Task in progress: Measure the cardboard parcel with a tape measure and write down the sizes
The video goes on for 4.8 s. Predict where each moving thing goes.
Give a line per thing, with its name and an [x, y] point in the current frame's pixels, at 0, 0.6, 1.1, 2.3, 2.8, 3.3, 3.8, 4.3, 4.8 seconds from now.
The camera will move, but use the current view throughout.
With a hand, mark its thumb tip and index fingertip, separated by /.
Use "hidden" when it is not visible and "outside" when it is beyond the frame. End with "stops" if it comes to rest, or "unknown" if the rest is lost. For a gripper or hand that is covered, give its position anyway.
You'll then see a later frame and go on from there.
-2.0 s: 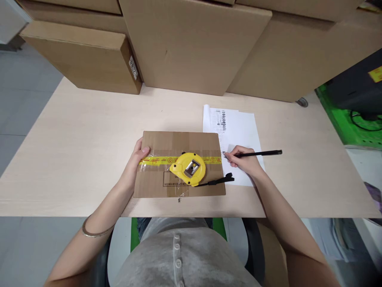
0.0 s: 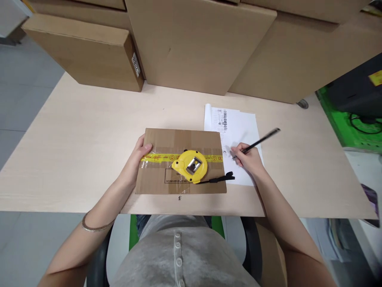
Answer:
small cardboard parcel with yellow tape: [181, 161] [181, 161] [181, 161] [181, 161] [181, 161] [182, 163] [182, 158] [175, 168] [176, 171]
yellow tape measure: [192, 166] [192, 166] [143, 158] [243, 158] [161, 159] [256, 135] [264, 179] [240, 169] [148, 152]
black pen: [258, 143] [213, 139] stops
left hand: [152, 142]/[156, 133] [136, 137]/[157, 135] [130, 139]/[158, 140] [145, 155]/[158, 140] [133, 147]/[157, 139] [143, 137]/[161, 136] [114, 145]/[135, 118] [96, 148]/[146, 139] [123, 146]/[147, 140]
right hand: [229, 146]/[238, 157] [216, 152]/[216, 141] [152, 168]/[138, 149] [240, 167]/[237, 153] [163, 168]/[159, 160] [247, 128]/[243, 134] [256, 178]/[256, 175] [218, 176]/[225, 139] [144, 165]/[130, 142]

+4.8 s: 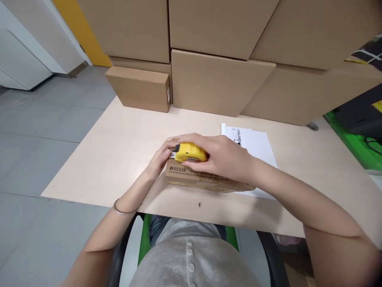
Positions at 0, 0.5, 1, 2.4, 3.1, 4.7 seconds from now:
yellow tape measure: [191, 152] [279, 165] [244, 165] [234, 138] [244, 141] [250, 163]
left hand: [168, 149]/[181, 147] [172, 152]/[182, 148] [170, 159]/[181, 151] [189, 138]/[194, 138] [189, 138]/[195, 138] [177, 153]/[183, 147]
right hand: [186, 162]/[176, 146] [269, 171]/[265, 157] [234, 173]/[233, 163] [227, 148]/[227, 136] [236, 153]/[239, 140] [243, 156]/[247, 158]

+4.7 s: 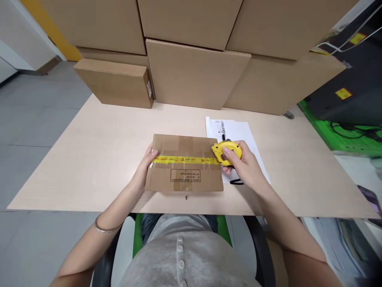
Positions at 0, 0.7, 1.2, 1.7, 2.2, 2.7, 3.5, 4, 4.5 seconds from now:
yellow tape measure: [227, 152] [192, 159] stops
black pen: [224, 138] [224, 145] [223, 149] [230, 139] [254, 162] stops
right hand: [221, 147]/[228, 149] [198, 145]/[208, 149] [223, 160]/[229, 171] [232, 151]/[225, 158] [226, 160]/[232, 162] [225, 160]/[232, 164] stops

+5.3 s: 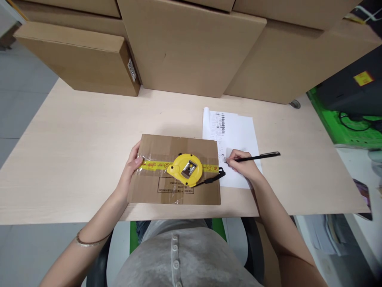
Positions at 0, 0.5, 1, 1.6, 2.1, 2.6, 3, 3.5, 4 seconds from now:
yellow tape measure: [187, 170] [187, 170] [172, 175] [172, 172] [239, 170] [218, 169] [141, 178] [233, 154] [261, 194]
black pen: [255, 157] [222, 149] [218, 151] [208, 158] stops
left hand: [143, 154]/[146, 140] [141, 157]/[138, 135] [139, 154]/[153, 144] [140, 161]/[155, 150] [142, 161]/[153, 150] [141, 159]/[154, 149] [129, 152]/[153, 146] [118, 141]/[155, 145] [97, 176]/[128, 137]
right hand: [225, 158]/[232, 162] [222, 155]/[228, 164] [165, 183]/[172, 161] [175, 178]/[165, 161] [233, 178]/[232, 161] [211, 178]/[212, 166] [143, 185]/[139, 176] [229, 147]/[234, 150] [247, 190]/[262, 187]

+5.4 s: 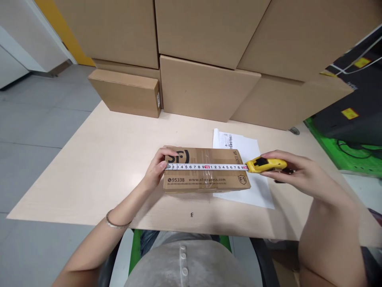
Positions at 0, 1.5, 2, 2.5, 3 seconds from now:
small cardboard parcel with yellow tape: [205, 170] [204, 190] [214, 191] [214, 191] [213, 188]
yellow tape measure: [266, 165] [233, 145] [222, 141] [204, 148] [246, 150]
left hand: [166, 162]/[173, 157] [190, 237]/[195, 217] [192, 193]/[195, 156] [194, 158]/[198, 147] [194, 150]/[198, 149]
right hand: [264, 172]/[258, 159] [223, 147]/[228, 140] [215, 150]/[224, 132] [200, 158]/[196, 142] [243, 161]/[242, 143]

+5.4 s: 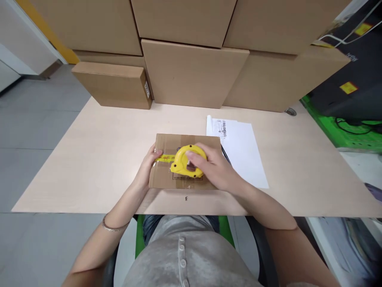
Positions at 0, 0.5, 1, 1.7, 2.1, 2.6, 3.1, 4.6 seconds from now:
yellow tape measure: [190, 161] [189, 164] [189, 164] [189, 164] [189, 164] [189, 164] [189, 164] [174, 155]
black pen: [226, 154] [226, 154] [229, 147] [255, 153] [254, 153] [255, 152] [240, 142] [219, 145]
right hand: [185, 152]/[190, 162] [218, 137]/[230, 150] [228, 155]/[234, 164] [224, 155]/[235, 159] [223, 154]/[235, 159] [224, 154]/[235, 160] [233, 147]/[243, 160] [181, 162]/[170, 146]

